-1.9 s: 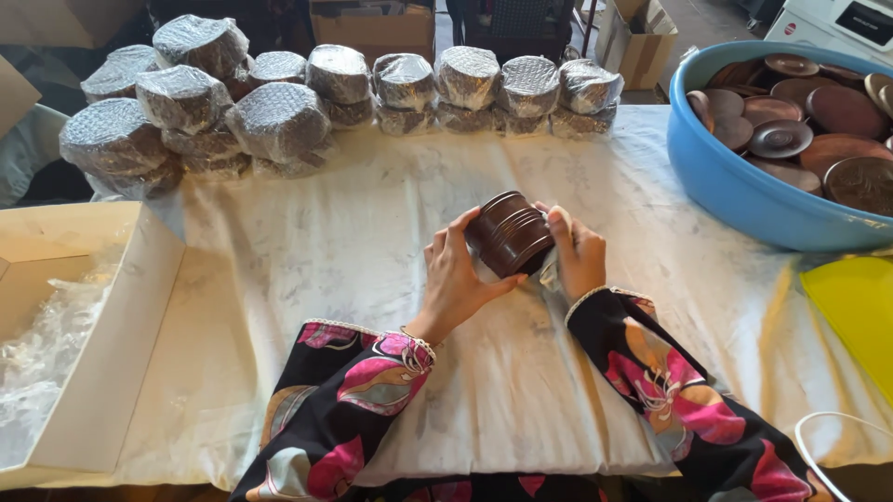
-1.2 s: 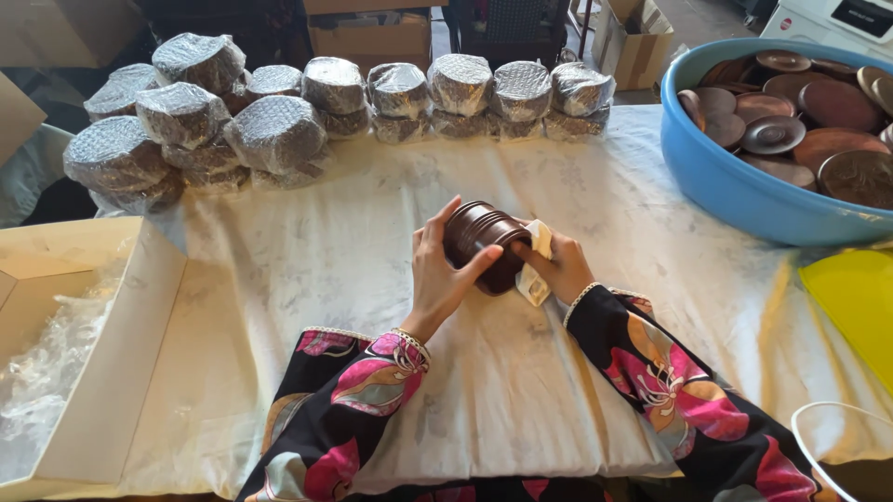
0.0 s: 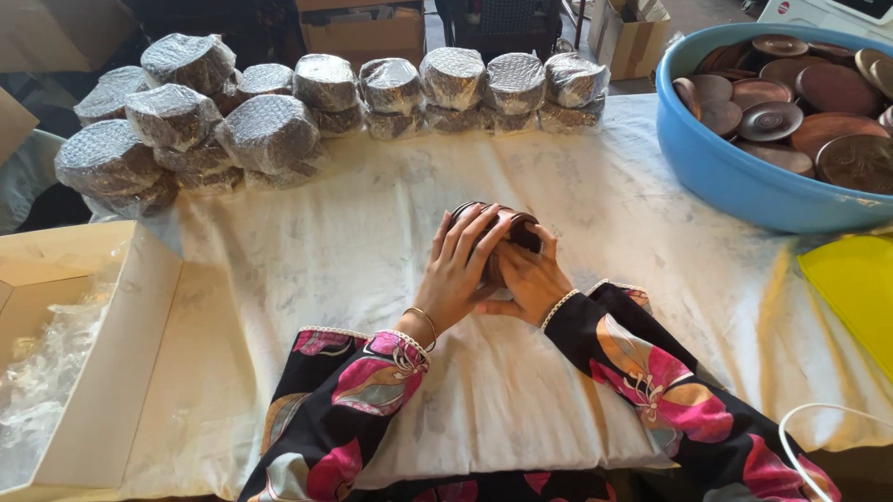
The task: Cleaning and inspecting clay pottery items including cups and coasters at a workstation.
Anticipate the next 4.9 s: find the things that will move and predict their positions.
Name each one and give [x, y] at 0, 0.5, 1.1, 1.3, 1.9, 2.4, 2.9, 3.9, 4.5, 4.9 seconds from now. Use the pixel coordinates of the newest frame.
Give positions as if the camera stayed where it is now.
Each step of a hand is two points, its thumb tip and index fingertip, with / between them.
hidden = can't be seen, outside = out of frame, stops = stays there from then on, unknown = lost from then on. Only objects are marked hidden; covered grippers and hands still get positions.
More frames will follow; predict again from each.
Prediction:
small white wiping cloth: [522, 247] [504, 279] [499, 276] [529, 238] [508, 259] [528, 261] [535, 265] [520, 267] [514, 271] [513, 281]
left hand: [494, 274]/[502, 217] [494, 271]/[512, 225] [491, 275]/[498, 217] [504, 284]/[492, 213] [505, 294]/[477, 208] [490, 282]/[507, 225] [505, 292]/[497, 218] [499, 291]/[483, 208] [503, 287]/[486, 213] [498, 273]/[490, 216]
right hand: [476, 302]/[495, 244] [471, 302]/[485, 258] [476, 290]/[487, 252] [494, 245]/[513, 240] [482, 276]/[506, 258] [498, 262]/[497, 257] [509, 268]/[518, 245] [489, 284]/[508, 248] [493, 279]/[509, 260] [484, 289]/[490, 261]

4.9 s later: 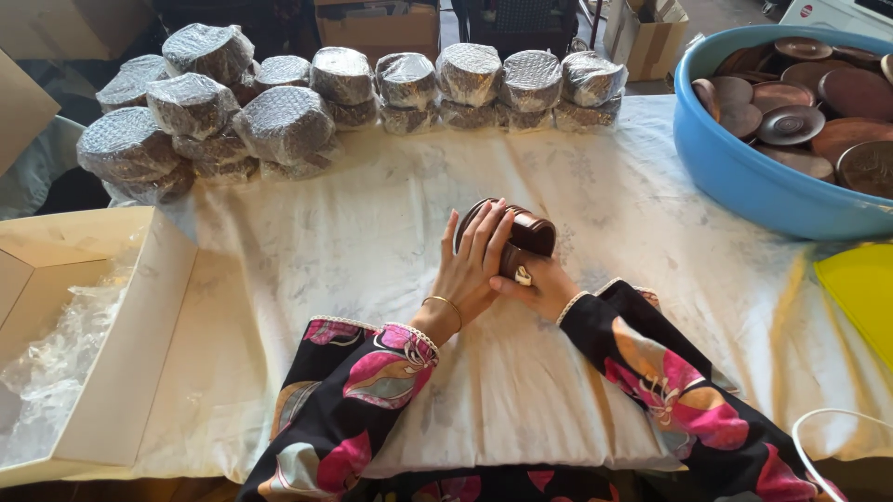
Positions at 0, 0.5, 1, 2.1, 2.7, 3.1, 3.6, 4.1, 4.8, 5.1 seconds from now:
brown slotted cup-shaped coaster holder: [507, 240] [499, 236] [493, 239] [493, 231] [514, 250] [514, 252] [406, 189] [415, 204] stops
small white wiping cloth: [523, 275] [534, 262] [521, 272] [550, 246] [550, 259] [549, 268] [512, 243] [535, 222] [508, 304] [507, 299]
left hand: [508, 267]/[502, 209] [501, 279]/[503, 207] [506, 283]/[493, 203] [508, 273]/[481, 197] [523, 290]/[522, 225] [516, 290]/[515, 223] [434, 207]/[364, 181] [531, 282]/[501, 214] [510, 317]/[505, 292] [514, 299]/[500, 292]
right hand: [494, 282]/[501, 254] [508, 278]/[523, 256] [502, 281]/[500, 259] [518, 258]/[520, 237] [539, 233]/[510, 234] [538, 240]/[526, 240] [522, 251]/[527, 238] [536, 226]/[547, 211] [706, 106]/[717, 86] [754, 125]/[796, 90]

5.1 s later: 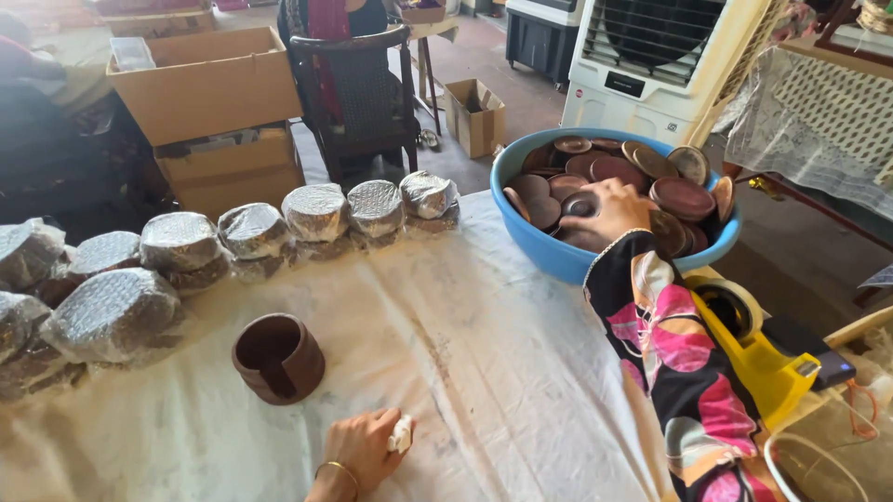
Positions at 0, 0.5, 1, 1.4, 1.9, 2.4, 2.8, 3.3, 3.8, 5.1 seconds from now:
small white wiping cloth: [400, 434] [410, 446] [484, 457] hidden hidden hidden [497, 473] stops
small glossy dark coaster with raised centre: [580, 206] [584, 193] [442, 387] [442, 387] [442, 387] [442, 387] [442, 387] hidden hidden hidden
small dark carved coaster: hidden hidden hidden hidden hidden [594, 170] [488, 258] [439, 387] [441, 366] [451, 366]
left hand: [407, 431]/[392, 428] [413, 449]/[407, 432] [473, 448]/[483, 435] [492, 459]/[494, 456] [491, 467]/[484, 462] [488, 460]/[485, 458] [484, 491]/[498, 454] [482, 494]/[495, 457] [475, 491]/[488, 458] [478, 488]/[490, 455]
right hand: [565, 218]/[584, 188] [581, 207]/[589, 189] [463, 366]/[452, 359] [567, 166]/[571, 156] [571, 207]/[566, 176] [589, 161]/[605, 145] [482, 256]/[476, 233] [445, 408]/[409, 365] [448, 398]/[425, 384] [569, 177]/[573, 164]

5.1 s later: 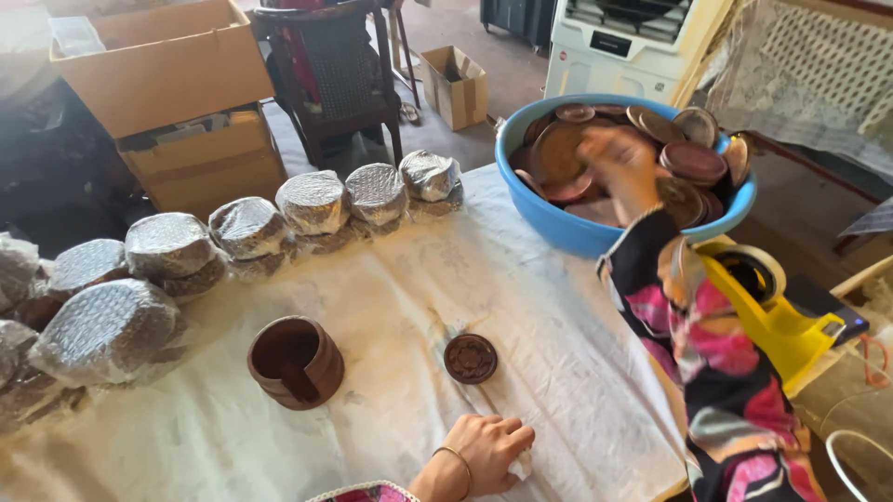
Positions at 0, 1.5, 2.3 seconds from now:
left hand: [510, 478]/[520, 445] [510, 479]/[523, 450] [512, 443]/[508, 440]
right hand: [583, 151]/[585, 137] [479, 324]/[457, 272] [593, 165]/[596, 139]

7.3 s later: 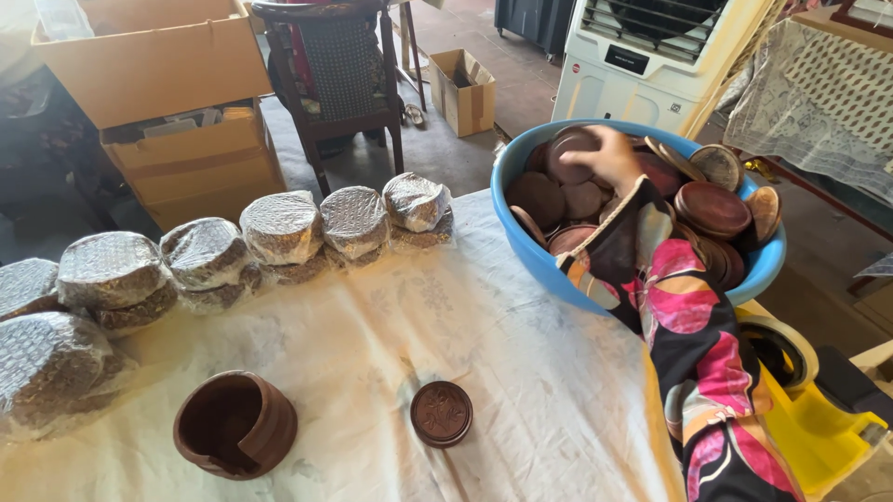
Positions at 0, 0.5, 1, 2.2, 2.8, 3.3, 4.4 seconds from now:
pair of reddish-brown coasters: [572, 156] [571, 164] [614, 156] [544, 374] [529, 382] [446, 421] [467, 392]
right hand: [561, 169]/[565, 142] [562, 161]/[569, 149] [603, 185]/[598, 162] [569, 414]/[526, 365] [544, 422]/[503, 383] [473, 474]/[404, 428] [539, 193]/[546, 151]

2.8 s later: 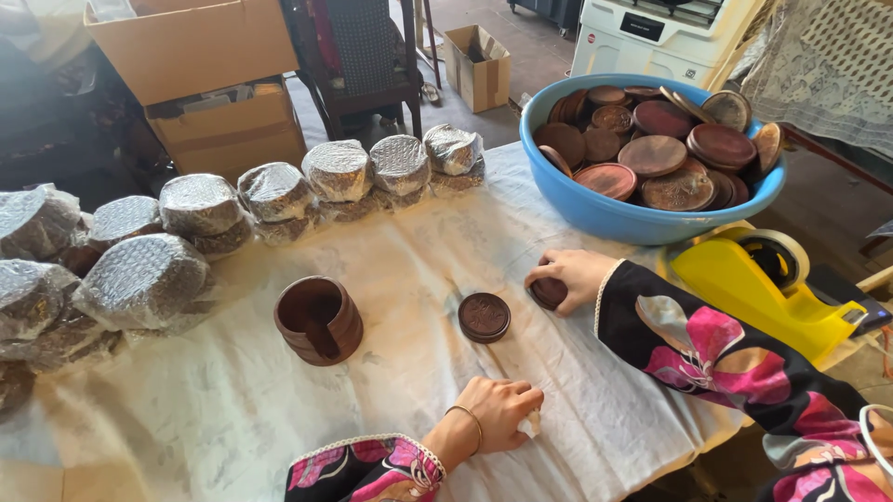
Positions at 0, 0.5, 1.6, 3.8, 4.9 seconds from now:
pair of reddish-brown coasters: [548, 290] [480, 318] [495, 298] stops
right hand: [562, 314]/[527, 286] [505, 350]/[446, 316] [557, 114]/[563, 76] [600, 105]/[601, 88] [605, 82]/[582, 78]

